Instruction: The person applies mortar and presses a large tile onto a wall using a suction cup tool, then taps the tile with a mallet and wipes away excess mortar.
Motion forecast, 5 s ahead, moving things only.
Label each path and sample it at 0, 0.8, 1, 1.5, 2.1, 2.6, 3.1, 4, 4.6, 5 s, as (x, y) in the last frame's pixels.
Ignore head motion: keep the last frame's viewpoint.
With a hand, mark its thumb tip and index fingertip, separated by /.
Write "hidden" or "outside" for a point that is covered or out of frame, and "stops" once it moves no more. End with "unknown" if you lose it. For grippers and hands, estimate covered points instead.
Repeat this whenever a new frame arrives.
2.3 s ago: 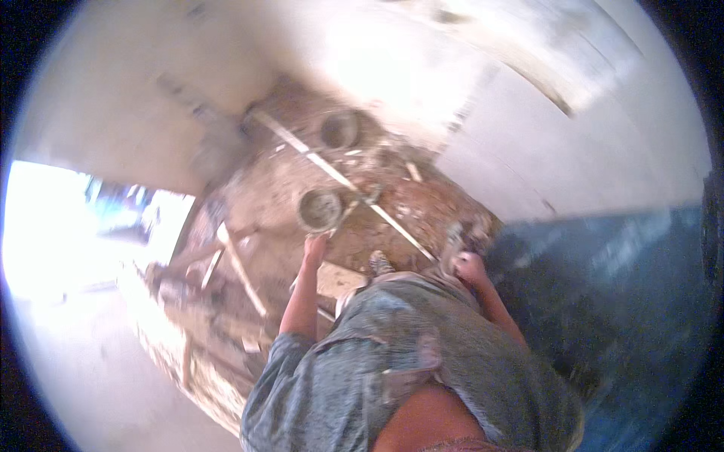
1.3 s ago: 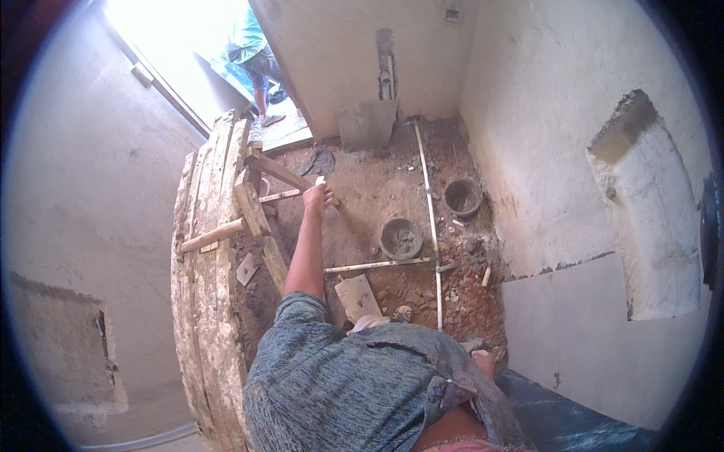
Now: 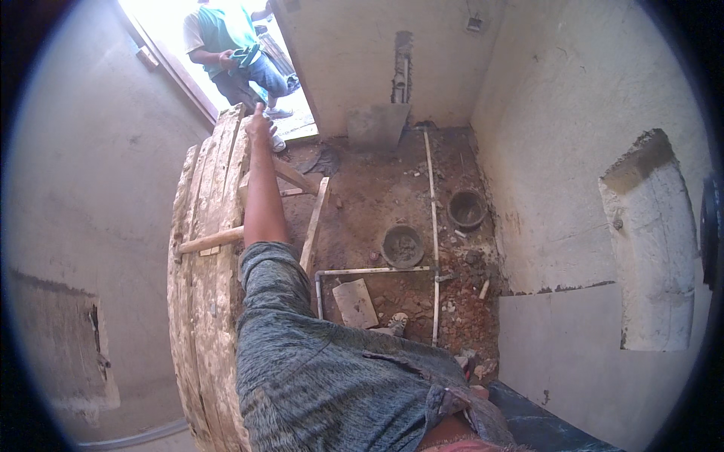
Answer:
blue double suction cup lifter: (241, 55) (241, 55) (317, 133) (494, 298) (521, 348) (529, 351) stops
left hand: (260, 105)/(264, 113) (265, 81)/(268, 87) (311, 93)/(306, 100) (474, 294)/(475, 287) (508, 353)/(508, 348) (521, 355)/(526, 347) stops
right hand: (473, 378)/(470, 381) (461, 398)/(460, 401) (465, 394)/(463, 396) (499, 384)/(496, 384) (513, 380)/(513, 380) (505, 382)/(507, 381) (527, 356)/(532, 362) (525, 357)/(524, 363) (535, 354)/(535, 360) (535, 356)/(534, 359)

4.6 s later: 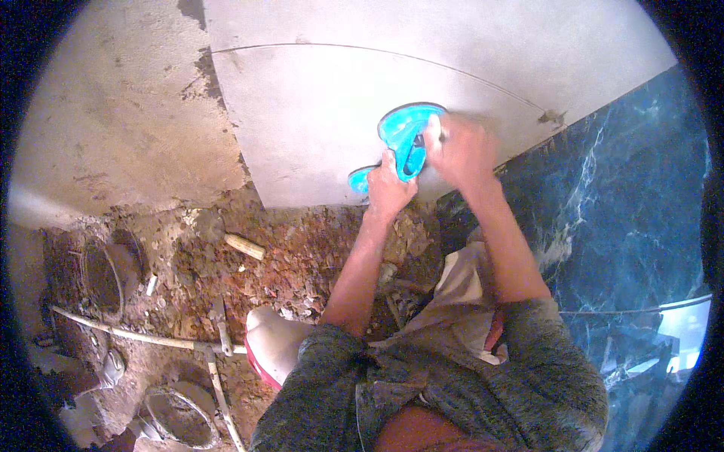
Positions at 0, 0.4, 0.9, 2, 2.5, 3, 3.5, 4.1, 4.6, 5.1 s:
blue double suction cup lifter: (400, 150) (403, 149) (406, 152) (406, 151) (416, 151) (416, 151) (415, 150) (412, 149) (412, 159) (407, 150)
right hand: (427, 128)/(441, 130) (432, 129)/(444, 132) (433, 131)/(446, 144) (371, 197)/(365, 197) (375, 202)/(373, 200) (376, 203)/(375, 200) (372, 204)/(371, 200) (374, 209)/(373, 205) (357, 206)/(356, 201) (345, 200)/(345, 195)

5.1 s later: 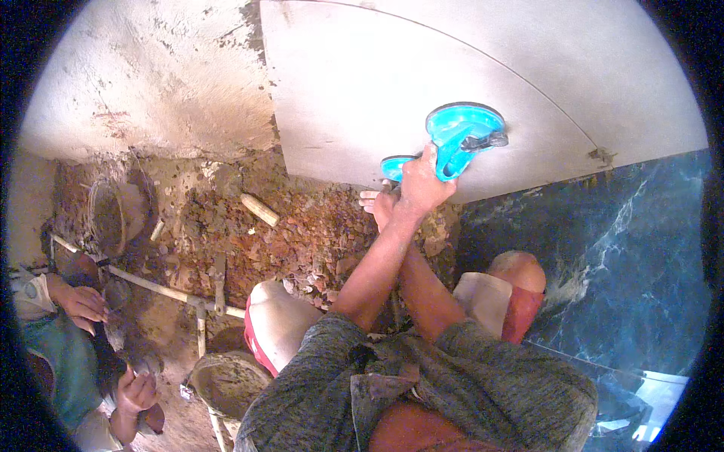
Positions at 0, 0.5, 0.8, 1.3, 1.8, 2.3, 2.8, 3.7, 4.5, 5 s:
blue double suction cup lifter: (446, 149) (434, 146) (430, 144) (427, 144) (437, 146) (439, 142) (447, 146) (455, 153) (451, 151) (452, 146)
left hand: (451, 171)/(435, 153) (444, 165)/(436, 152) (448, 161)/(440, 159) (447, 159)/(439, 159) (446, 166)/(440, 158) (451, 163)/(442, 154) (457, 164)/(447, 157) (462, 173)/(452, 164) (458, 172)/(449, 162) (460, 167)/(452, 154)
right hand: (371, 185)/(372, 180) (392, 182)/(392, 174) (407, 186)/(411, 173) (407, 184)/(411, 174) (409, 186)/(417, 171) (415, 189)/(419, 178) (378, 212)/(376, 214) (345, 191)/(339, 187) (347, 208)/(348, 201) (361, 190)/(366, 180)

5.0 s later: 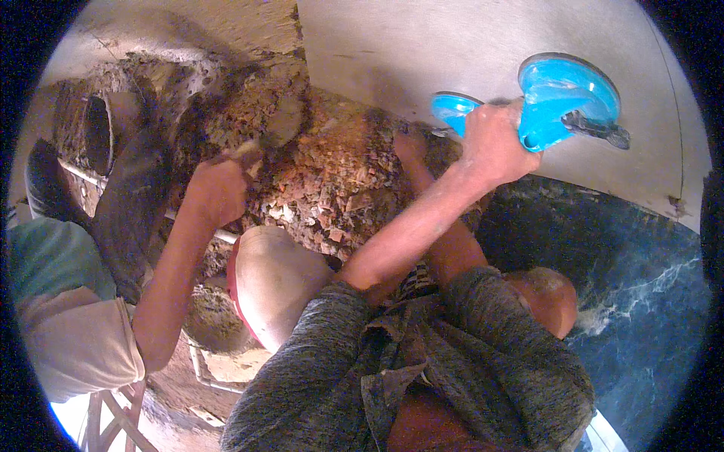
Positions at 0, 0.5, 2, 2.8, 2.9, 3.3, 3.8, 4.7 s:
right hand: (397, 121)/(404, 110) (385, 144)/(391, 133) (373, 126)/(387, 120) (370, 120)/(383, 111) (370, 119)/(382, 110) (373, 122)/(385, 114) (342, 126)/(354, 118) (369, 114)/(380, 110)

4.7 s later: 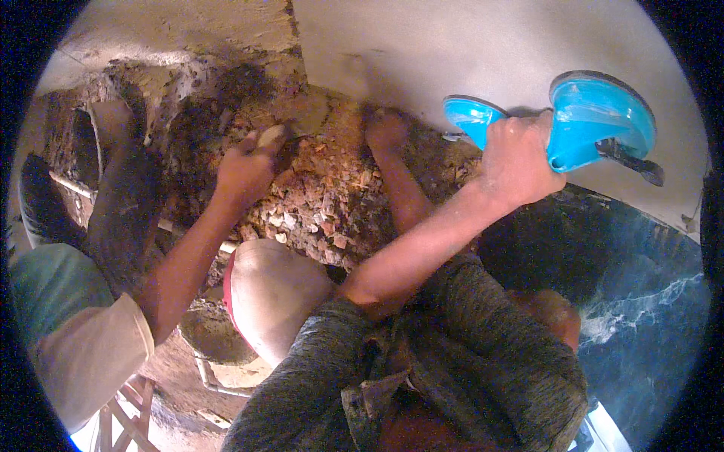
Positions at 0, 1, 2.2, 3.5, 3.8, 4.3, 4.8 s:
right hand: (370, 115)/(382, 109) (384, 149)/(399, 145) (417, 255)/(410, 246) (366, 212)/(361, 196) (368, 220)/(362, 205) (372, 214)/(367, 197) (355, 249)/(352, 231)

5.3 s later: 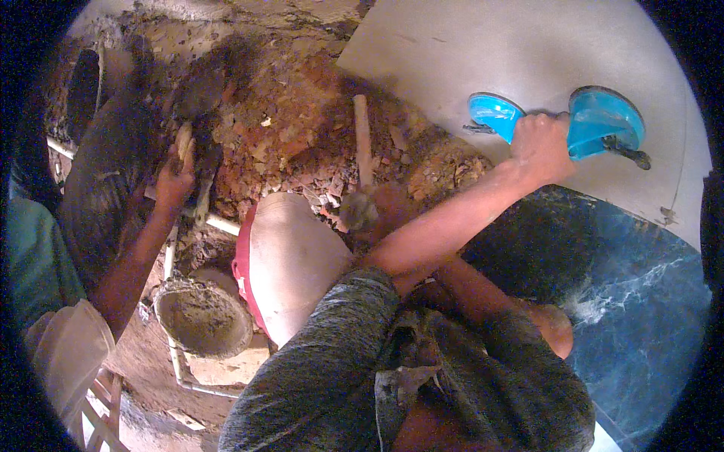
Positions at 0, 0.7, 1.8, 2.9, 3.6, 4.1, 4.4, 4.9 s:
blue double suction cup lifter: (561, 122) (562, 120) (557, 118) (557, 112) (551, 102) (564, 103) (566, 108) (547, 92)
wooden-handled mallet: (363, 175) (364, 169) hidden (439, 244) (487, 238) (468, 226) (428, 214) (428, 214)
left hand: (563, 154)/(558, 135) (563, 152)/(559, 134) (562, 149)/(558, 129) (557, 139)/(552, 122) (560, 127)/(551, 117) (567, 135)/(557, 128) (567, 144)/(557, 132) (551, 131)/(540, 118)

